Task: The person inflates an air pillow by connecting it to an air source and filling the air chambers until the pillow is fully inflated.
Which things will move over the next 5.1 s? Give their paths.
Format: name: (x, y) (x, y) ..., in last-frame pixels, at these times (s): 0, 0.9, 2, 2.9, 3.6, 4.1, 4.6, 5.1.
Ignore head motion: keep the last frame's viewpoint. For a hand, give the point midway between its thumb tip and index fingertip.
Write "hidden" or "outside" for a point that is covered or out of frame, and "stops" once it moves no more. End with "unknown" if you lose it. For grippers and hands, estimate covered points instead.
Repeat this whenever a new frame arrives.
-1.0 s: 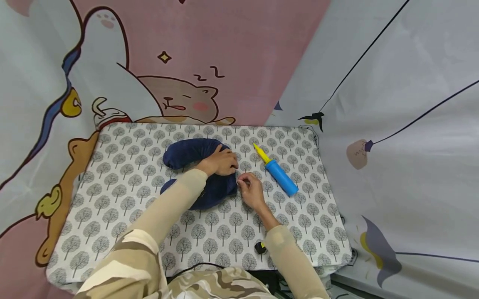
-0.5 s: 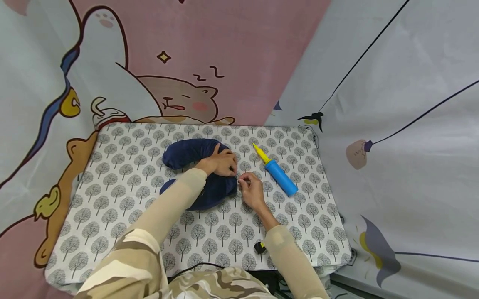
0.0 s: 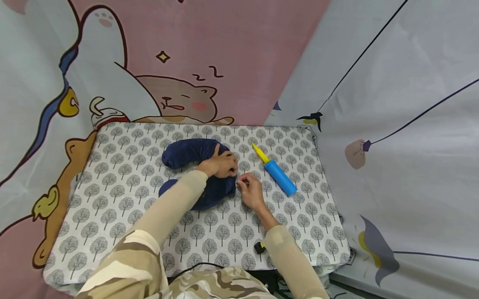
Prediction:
navy blue U-shaped neck pillow: (217, 179) (219, 179) (218, 180) (224, 174) (219, 159) (218, 149) (213, 152) (210, 156)
left hand: (239, 176) (241, 170) (243, 184) (240, 156) (193, 151) (191, 154) (188, 167) (185, 177)
right hand: (243, 181) (240, 191) (246, 186) (246, 187) (235, 184) (249, 169) (249, 167) (245, 163)

